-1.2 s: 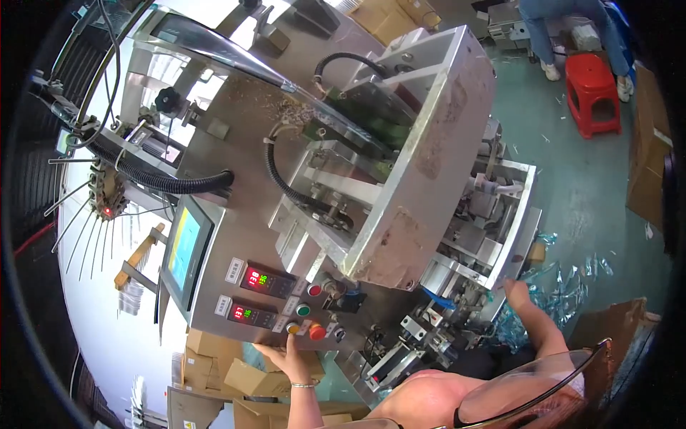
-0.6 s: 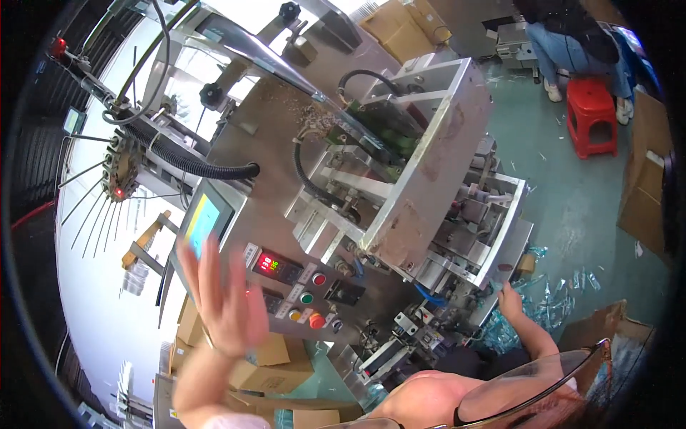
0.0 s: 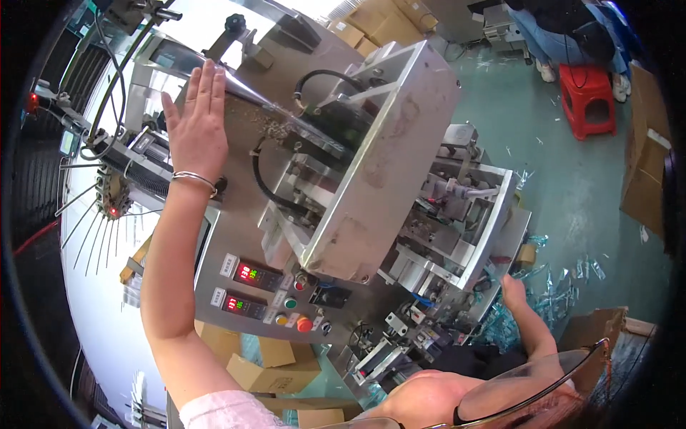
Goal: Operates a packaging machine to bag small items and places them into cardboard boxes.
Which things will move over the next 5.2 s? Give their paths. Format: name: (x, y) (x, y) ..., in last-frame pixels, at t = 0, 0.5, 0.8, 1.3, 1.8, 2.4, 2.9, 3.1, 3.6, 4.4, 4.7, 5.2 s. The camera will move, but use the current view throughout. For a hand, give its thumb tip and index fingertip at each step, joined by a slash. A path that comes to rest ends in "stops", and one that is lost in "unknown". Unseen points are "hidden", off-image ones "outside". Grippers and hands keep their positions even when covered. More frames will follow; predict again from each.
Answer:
blue-handled scissors: (501, 276) (498, 275) (496, 284) hidden hidden hidden hidden hidden hidden hidden (484, 280) (487, 288)
left hand: (207, 114)/(220, 70) (205, 116)/(223, 72) (214, 124)/(234, 78) (224, 300)/(187, 280) (251, 333)/(250, 321) (272, 328)/(254, 322) (273, 327)/(255, 320) (274, 328)/(254, 323) (276, 327)/(254, 323) (271, 328)/(257, 322) stops
right hand: (503, 283)/(505, 283) (502, 286)/(504, 286) (504, 288)/(507, 288) (514, 315)/(520, 296) (478, 270)/(477, 263) (492, 283)/(497, 263) (502, 288)/(503, 287) (496, 290)/(499, 278) (486, 272)/(493, 254) (484, 286)/(488, 271) (481, 283)/(483, 276) (482, 286)/(486, 283)

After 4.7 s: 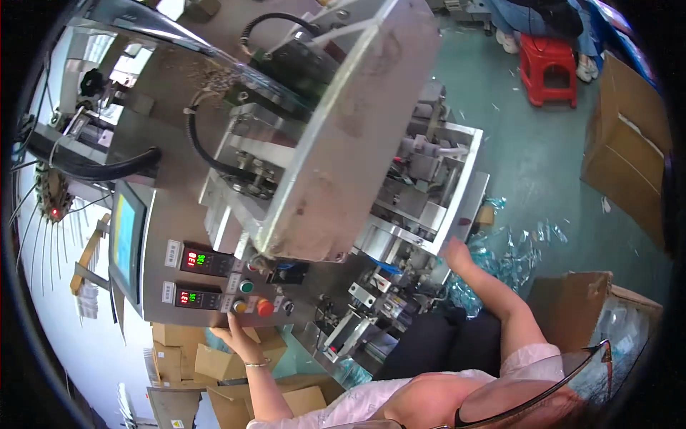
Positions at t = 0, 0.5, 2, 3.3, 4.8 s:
blue-handled scissors: (446, 245) (450, 253) (488, 243) (472, 216) (449, 197)
left hand: (230, 314)/(215, 309) (230, 316)/(219, 311) (233, 322)/(217, 317) (426, 373)/(423, 353) unknown
right hand: (443, 248)/(445, 241) (445, 251)/(447, 247) (491, 247)/(498, 242) (485, 222)/(485, 198) (456, 207)/(456, 185)

